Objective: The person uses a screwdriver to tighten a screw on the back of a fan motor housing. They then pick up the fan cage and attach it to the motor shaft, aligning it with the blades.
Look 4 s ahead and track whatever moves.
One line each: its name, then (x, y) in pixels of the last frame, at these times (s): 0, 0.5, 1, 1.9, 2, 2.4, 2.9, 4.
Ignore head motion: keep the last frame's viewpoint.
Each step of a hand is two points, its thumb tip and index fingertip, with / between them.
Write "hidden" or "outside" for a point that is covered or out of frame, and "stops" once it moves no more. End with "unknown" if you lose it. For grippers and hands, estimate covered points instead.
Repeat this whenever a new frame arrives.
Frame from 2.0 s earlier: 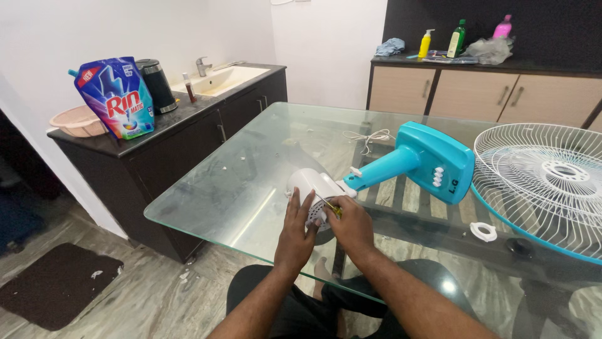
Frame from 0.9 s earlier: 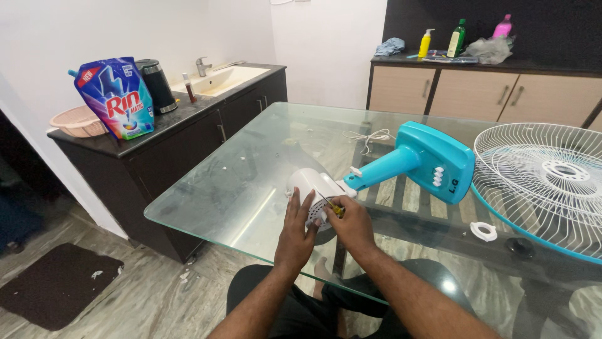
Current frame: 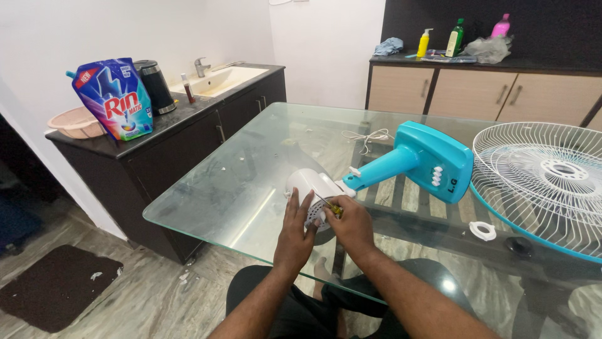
yellow-handled screwdriver: (333, 207) (333, 207) (328, 205) (328, 205) (329, 206) (354, 214) stops
left hand: (319, 221)/(312, 192) (319, 220)/(312, 192) (318, 222)/(312, 193) (318, 221)/(312, 191) (317, 222)/(311, 192) (316, 221)/(311, 192) (310, 212)/(302, 188) (314, 202)/(308, 184)
right hand: (325, 209)/(330, 205) (325, 208)/(329, 204) (325, 208)/(329, 205) (324, 211)/(329, 204) (324, 212)/(329, 205) (344, 214)/(347, 216) (344, 219)/(346, 220) (344, 221)/(344, 218)

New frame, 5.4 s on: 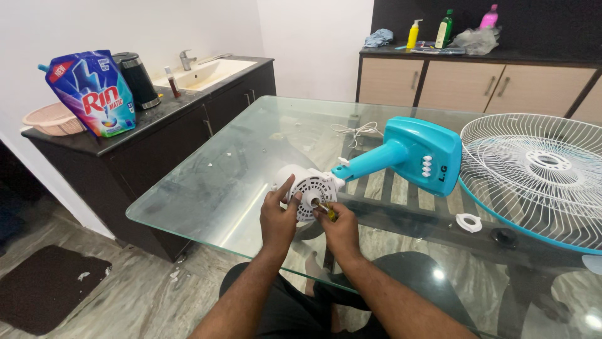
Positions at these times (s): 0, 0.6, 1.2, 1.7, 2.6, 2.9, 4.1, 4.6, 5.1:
yellow-handled screwdriver: (329, 212) (325, 209) (321, 204) (322, 206) (321, 203) (322, 204) (339, 233) (338, 230) (334, 228)
right hand: (315, 212)/(318, 207) (315, 211)/(319, 207) (317, 209)/(320, 206) (316, 208)/(318, 209) (316, 210)/(320, 209) (315, 207)/(322, 207) (332, 233)/(335, 227) stops

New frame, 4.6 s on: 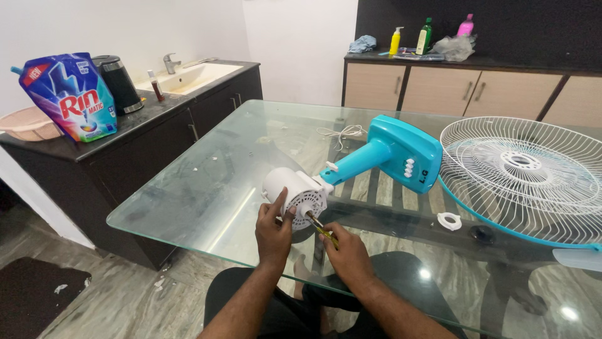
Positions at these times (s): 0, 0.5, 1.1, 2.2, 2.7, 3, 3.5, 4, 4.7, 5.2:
right hand: (321, 236)/(324, 231) (322, 239)/(327, 233) (323, 239)/(330, 231) (324, 237)/(331, 240) (326, 236)/(333, 239) (325, 242)/(333, 231) (325, 235)/(332, 241) (327, 241)/(334, 235) (324, 235)/(330, 242) (327, 237)/(332, 241)

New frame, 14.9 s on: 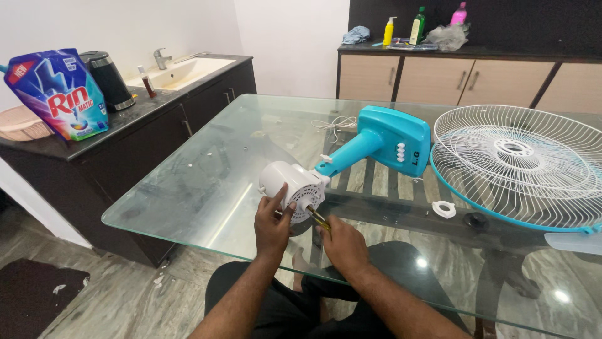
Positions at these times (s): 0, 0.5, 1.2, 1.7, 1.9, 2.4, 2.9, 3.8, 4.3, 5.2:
yellow-handled screwdriver: (324, 224) (322, 223) (321, 222) (324, 223) (321, 223) (324, 224) (325, 224) (324, 223) (329, 224) (381, 222)
right hand: (319, 228)/(330, 229) (323, 223)/(331, 229) (320, 224)/(331, 233) (321, 226)/(331, 228) (319, 226)/(330, 231) (319, 226)/(331, 229) (324, 227)/(330, 220) (318, 226)/(328, 222) (329, 226)/(338, 225) (425, 214)/(428, 210)

